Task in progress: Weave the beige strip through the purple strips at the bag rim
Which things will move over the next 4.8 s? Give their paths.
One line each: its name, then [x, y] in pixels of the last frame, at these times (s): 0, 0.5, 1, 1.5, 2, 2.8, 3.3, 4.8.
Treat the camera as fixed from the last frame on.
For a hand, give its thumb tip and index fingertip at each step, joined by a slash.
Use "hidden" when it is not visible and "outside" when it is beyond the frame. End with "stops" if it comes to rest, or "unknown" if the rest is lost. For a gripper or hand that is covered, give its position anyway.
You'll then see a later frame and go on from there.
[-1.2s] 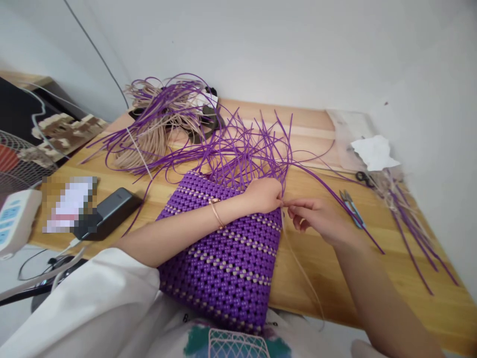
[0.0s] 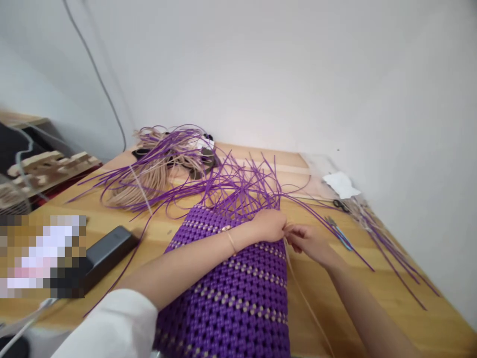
purple woven bag: [227, 283] [239, 266] [244, 263] [247, 268] [233, 283] [244, 277] hidden [235, 286]
beige weaving strip: [300, 286] [289, 269] [292, 261] [294, 265] [284, 252] [297, 262] hidden [281, 274]
purple strip: hidden hidden [280, 222] [280, 221] [281, 220] [284, 218] hidden [292, 209]
left hand: [289, 233]/[283, 235] [282, 230]/[278, 233] [279, 223]/[278, 227] [283, 223]/[279, 227] [285, 224]/[282, 227] [286, 226]/[281, 221] unknown
right hand: [285, 235]/[288, 240] [283, 237]/[290, 242] [283, 230]/[279, 229] [279, 230]/[280, 234] [283, 230]/[291, 237] [284, 227]/[286, 228] [282, 215]/[282, 215] [287, 228]/[281, 228]

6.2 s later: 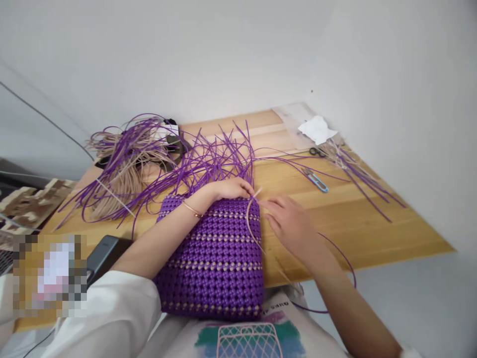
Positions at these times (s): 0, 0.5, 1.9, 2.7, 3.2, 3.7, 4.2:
beige weaving strip: [252, 234] [301, 226] [266, 200] [262, 196] [274, 193] [259, 193] [267, 196]
purple strip: [344, 259] [278, 216] [265, 202] [259, 165] [280, 135] [276, 135] [265, 145]
left hand: [249, 199]/[255, 201] [258, 201]/[256, 202] [257, 200]/[256, 203] [260, 201]/[258, 204] [259, 200]/[256, 204] [256, 191]/[254, 200] [252, 193]/[248, 203]
right hand: [272, 213]/[261, 205] [278, 194]/[276, 187] [259, 190]/[260, 197] [263, 181]/[260, 183] [255, 182]/[263, 191] [254, 180]/[255, 191] [274, 187]/[284, 200]

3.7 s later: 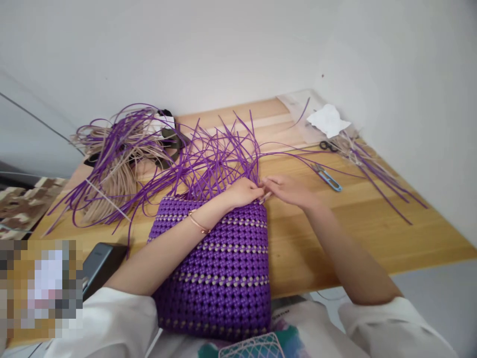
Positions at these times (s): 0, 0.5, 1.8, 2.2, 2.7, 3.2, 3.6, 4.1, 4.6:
beige weaving strip: [266, 195] [274, 198] [262, 200] [267, 203] [270, 200] [269, 204] [262, 200] [261, 203] [269, 206]
purple strip: [287, 129] [273, 140] hidden hidden hidden hidden hidden hidden hidden
left hand: [263, 192]/[260, 202] [259, 195]/[254, 206] [249, 184]/[241, 191] [265, 203]/[264, 205] [265, 204]/[263, 206] [256, 198]/[258, 203] [252, 194]/[253, 198] [254, 187]/[249, 189] [255, 192]/[264, 195]
right hand: [261, 181]/[262, 192] [282, 187]/[292, 200] [260, 199]/[260, 204] [267, 201]/[265, 202] [269, 197]/[269, 192] [271, 198]/[269, 196] [259, 199]/[261, 203] [259, 203]/[261, 207] [272, 209]/[269, 207]

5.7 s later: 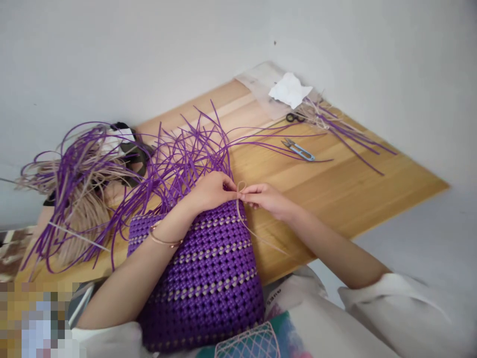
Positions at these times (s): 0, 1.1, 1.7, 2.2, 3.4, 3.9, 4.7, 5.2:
beige weaving strip: [250, 231] [249, 229] [251, 232] [246, 233] [244, 240] [250, 211] [247, 191] [247, 195]
purple strip: hidden hidden [238, 181] [246, 167] [250, 196] [256, 198] [245, 210] [274, 234]
left hand: [241, 194]/[237, 194] [238, 191]/[236, 194] [239, 192]/[236, 194] [237, 191]/[237, 195] [239, 195]/[241, 198] [241, 205]/[242, 201] [245, 198]/[244, 197] [245, 197]/[243, 200]
right hand: [239, 198]/[239, 200] [246, 194]/[248, 194] [238, 200]/[239, 195] [248, 182]/[249, 181] [250, 215]/[250, 217] [253, 215]/[257, 217] [249, 234]/[239, 238] [244, 190]/[249, 186]

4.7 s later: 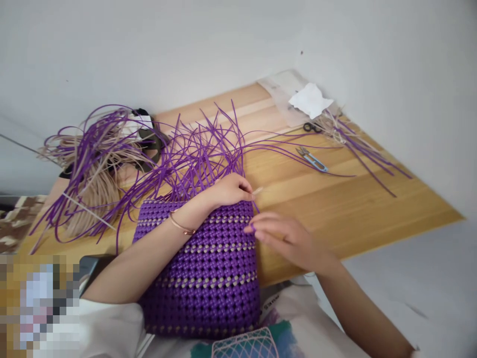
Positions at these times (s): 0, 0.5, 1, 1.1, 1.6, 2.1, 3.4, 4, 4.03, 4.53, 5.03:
beige weaving strip: [257, 192] [257, 195] [258, 193] [312, 214] [255, 195] [256, 193] [250, 197] [257, 197] [256, 197] [260, 209] [265, 222]
purple strip: [256, 209] [279, 238] [273, 168] [276, 163] [272, 84] [325, 136] [327, 177] hidden hidden hidden hidden
left hand: [255, 198]/[253, 198] [255, 197]/[252, 200] [257, 199]/[253, 202] [258, 199]/[253, 203] [260, 192]/[249, 203] [253, 188]/[245, 200] [246, 177]/[242, 181] [254, 195]/[250, 196] [254, 195]/[250, 196] [254, 209]/[252, 206] [149, 235]/[147, 227]
right hand: [258, 233]/[247, 235] [256, 190]/[260, 187] [274, 152]/[274, 140] [282, 142]/[280, 140] [249, 177]/[254, 179] [255, 188]/[266, 200] [249, 197]/[248, 199] [258, 203]/[257, 201] [259, 203]/[257, 201] [258, 206]/[256, 209] [251, 213]/[245, 209]

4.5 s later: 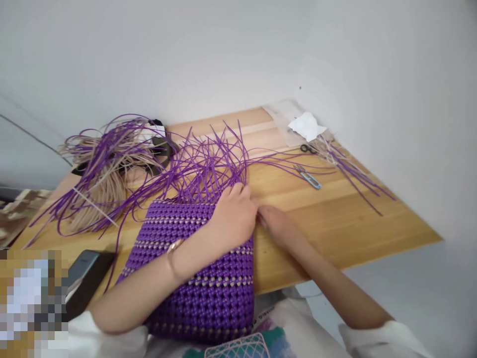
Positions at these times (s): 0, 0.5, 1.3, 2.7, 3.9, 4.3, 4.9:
purple woven bag: [194, 268] [200, 265] [207, 215] [89, 238] hidden hidden hidden
beige weaving strip: [259, 217] [262, 229] [178, 98] [49, 40] hidden hidden hidden
left hand: [254, 214]/[252, 212] [154, 232]/[150, 225] [166, 172]/[180, 162] outside/[37, 85] unknown
right hand: [257, 214]/[254, 217] [250, 220]/[244, 217] [185, 102]/[186, 106] [87, 22]/[98, 33] unknown

